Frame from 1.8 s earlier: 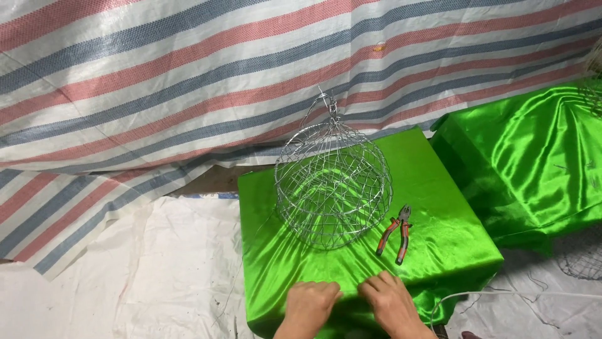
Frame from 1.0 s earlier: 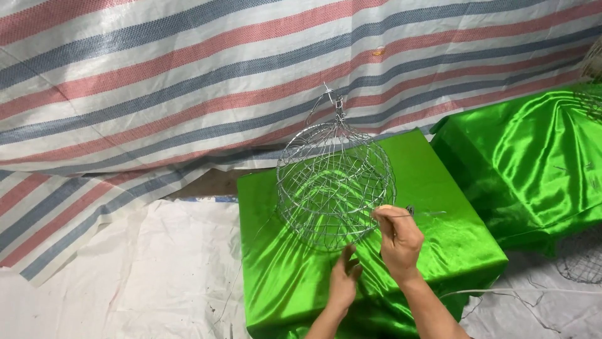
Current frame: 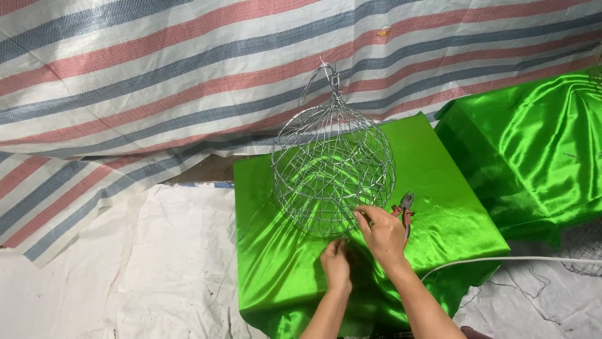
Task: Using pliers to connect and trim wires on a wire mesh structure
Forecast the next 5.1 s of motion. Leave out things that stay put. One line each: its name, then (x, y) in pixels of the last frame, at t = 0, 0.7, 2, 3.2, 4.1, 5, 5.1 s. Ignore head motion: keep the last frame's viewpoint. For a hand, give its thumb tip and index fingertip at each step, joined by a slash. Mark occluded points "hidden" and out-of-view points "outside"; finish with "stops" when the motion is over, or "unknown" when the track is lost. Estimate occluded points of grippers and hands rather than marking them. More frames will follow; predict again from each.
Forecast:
left hand: (343, 243)/(348, 238) (340, 235)/(338, 220) (337, 230)/(339, 212) (331, 220)/(332, 214) (326, 223)/(328, 218) stops
right hand: (358, 214)/(359, 208) (348, 241)/(348, 244) (349, 256)/(345, 247) (338, 272)/(335, 270) (334, 259)/(330, 246) (342, 268)/(339, 246) (338, 265)/(335, 254)

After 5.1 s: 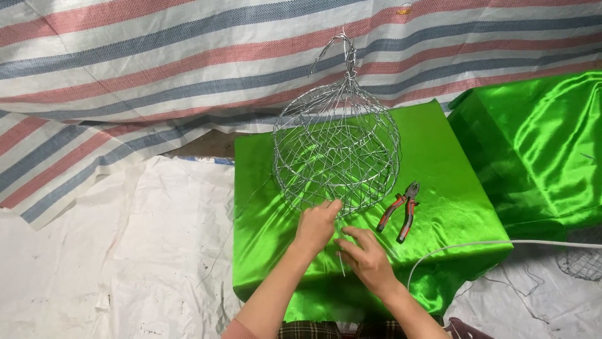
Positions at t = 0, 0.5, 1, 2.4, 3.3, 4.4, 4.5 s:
left hand: (328, 212)/(333, 209) (328, 209)/(335, 217) (356, 214)/(356, 217) (343, 212)/(350, 213) (352, 218)/(359, 214) (331, 227)/(336, 222) (330, 222)/(335, 214)
right hand: (339, 253)/(338, 241) (339, 252)/(336, 244) (343, 255)/(335, 248) (348, 243)/(343, 237) (341, 184)/(347, 188) stops

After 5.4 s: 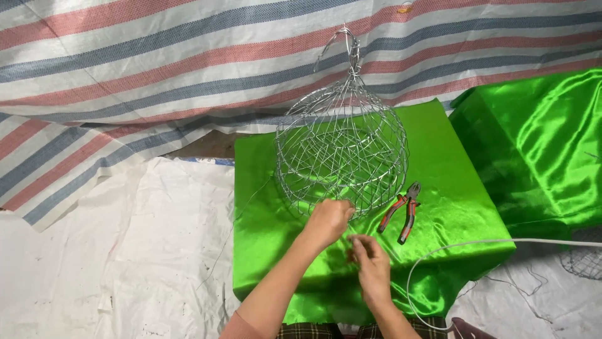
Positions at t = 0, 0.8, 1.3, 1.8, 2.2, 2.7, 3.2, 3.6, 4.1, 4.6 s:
left hand: (351, 211)/(350, 214) (362, 207)/(356, 216) (359, 202)/(355, 214) (359, 191)/(360, 201) (362, 195)/(364, 202) (358, 189)/(346, 207) (349, 187)/(351, 179) (351, 186)/(351, 178) (334, 246)/(334, 229) (340, 234)/(336, 231)
right hand: (355, 244)/(351, 237) (368, 237)/(336, 217) (351, 234)/(339, 227) (351, 235)/(348, 238) (349, 231)/(347, 221) (350, 227)/(349, 223) (350, 228)/(349, 222) (350, 230)/(349, 223) (347, 234)/(346, 223) (341, 239)/(340, 229)

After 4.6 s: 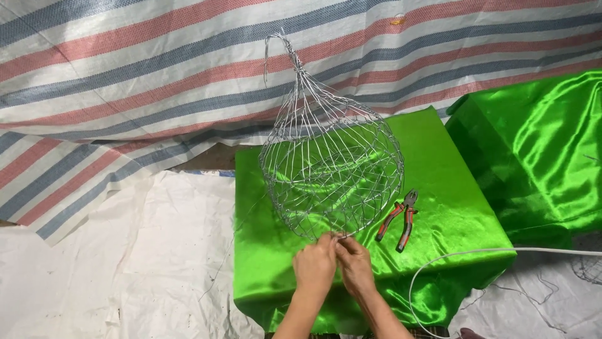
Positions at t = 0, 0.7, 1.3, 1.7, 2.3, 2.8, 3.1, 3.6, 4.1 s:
silver wire mesh cage with hook: (331, 160) (328, 160) (337, 174) stops
left hand: (331, 240)/(328, 237) (325, 243)/(321, 237) (324, 251)/(325, 250) (324, 254)/(329, 247) (330, 257)/(327, 250) (338, 245)/(326, 240) (333, 249)/(330, 242) (333, 248)/(333, 244) (332, 253)/(332, 251)
right hand: (334, 246)/(332, 236) (330, 244)/(328, 233) (356, 248)/(361, 227) (348, 244)/(345, 238) (342, 245)/(340, 236) (342, 245)/(341, 236) (341, 244)/(337, 239) (339, 247)/(338, 245) (352, 251)/(355, 227)

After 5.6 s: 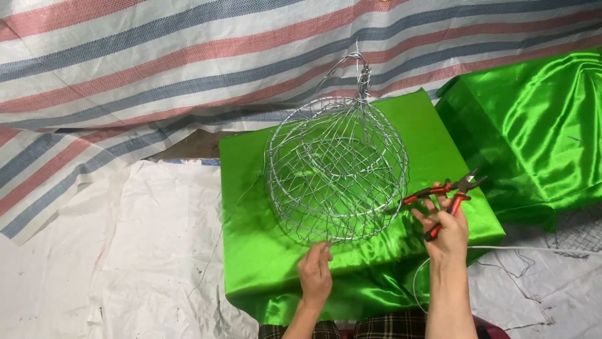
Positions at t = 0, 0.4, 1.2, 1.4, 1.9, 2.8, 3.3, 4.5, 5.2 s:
red and black pliers: (451, 194) (409, 247) (358, 250) (357, 249) (358, 253) (360, 254) (359, 253) (351, 267) (356, 261)
right hand: (434, 216)/(445, 205) (408, 284)/(396, 243) (373, 266)/(384, 250) (377, 266)/(382, 247) (383, 266)/(388, 252) (385, 260)/(395, 254) (386, 262)/(398, 253) (362, 298)/(355, 278) (369, 275)/(370, 266)

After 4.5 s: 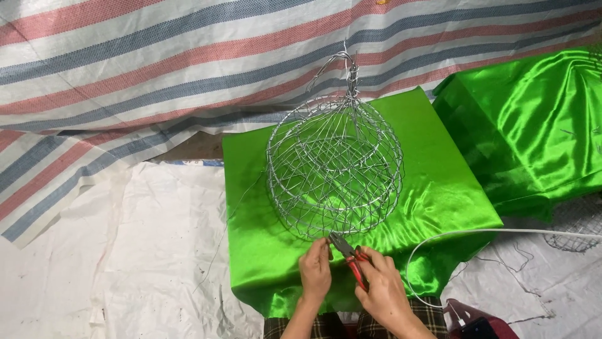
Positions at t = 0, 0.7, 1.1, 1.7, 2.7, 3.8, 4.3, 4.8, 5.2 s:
red and black pliers: (352, 256) (357, 249) (357, 245) (372, 254) (370, 238) (368, 229) (371, 229) (402, 210) (405, 196)
left hand: (327, 244)/(333, 242) (332, 245)/(337, 243) (333, 243)/(338, 240) (340, 241)/(347, 237) (338, 246)/(345, 242) (333, 236)/(328, 225) (336, 219)/(336, 203) (341, 219)/(340, 207) (346, 214)/(345, 210)
right hand: (363, 287)/(356, 268) (369, 264)/(369, 255) (372, 271)/(366, 255) (382, 289)/(376, 269) (375, 267)/(373, 245) (384, 259)/(377, 246) (384, 264)/(377, 249) (384, 227)/(389, 222) (392, 214)/(403, 204)

